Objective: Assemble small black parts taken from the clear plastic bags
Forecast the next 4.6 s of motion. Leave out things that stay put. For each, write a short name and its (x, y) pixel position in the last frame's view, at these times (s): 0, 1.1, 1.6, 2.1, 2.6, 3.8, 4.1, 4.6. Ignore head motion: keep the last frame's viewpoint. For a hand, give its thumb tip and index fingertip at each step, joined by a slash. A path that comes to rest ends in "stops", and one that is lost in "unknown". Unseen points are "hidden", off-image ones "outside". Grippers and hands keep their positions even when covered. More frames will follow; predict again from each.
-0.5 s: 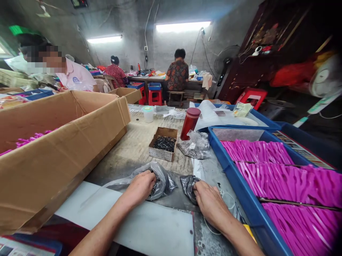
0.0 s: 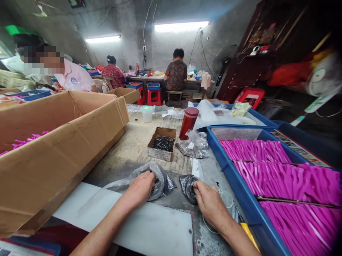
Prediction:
tiny dark metal piece: hidden hidden (195, 201) (193, 208) (191, 213) hidden hidden hidden
right hand: (198, 190)/(193, 192) (199, 197)/(195, 197) (198, 203)/(191, 199) (194, 213)/(189, 207) (190, 215)/(186, 210) (190, 220)/(188, 217) (189, 219)/(187, 214) (205, 193)/(201, 193)

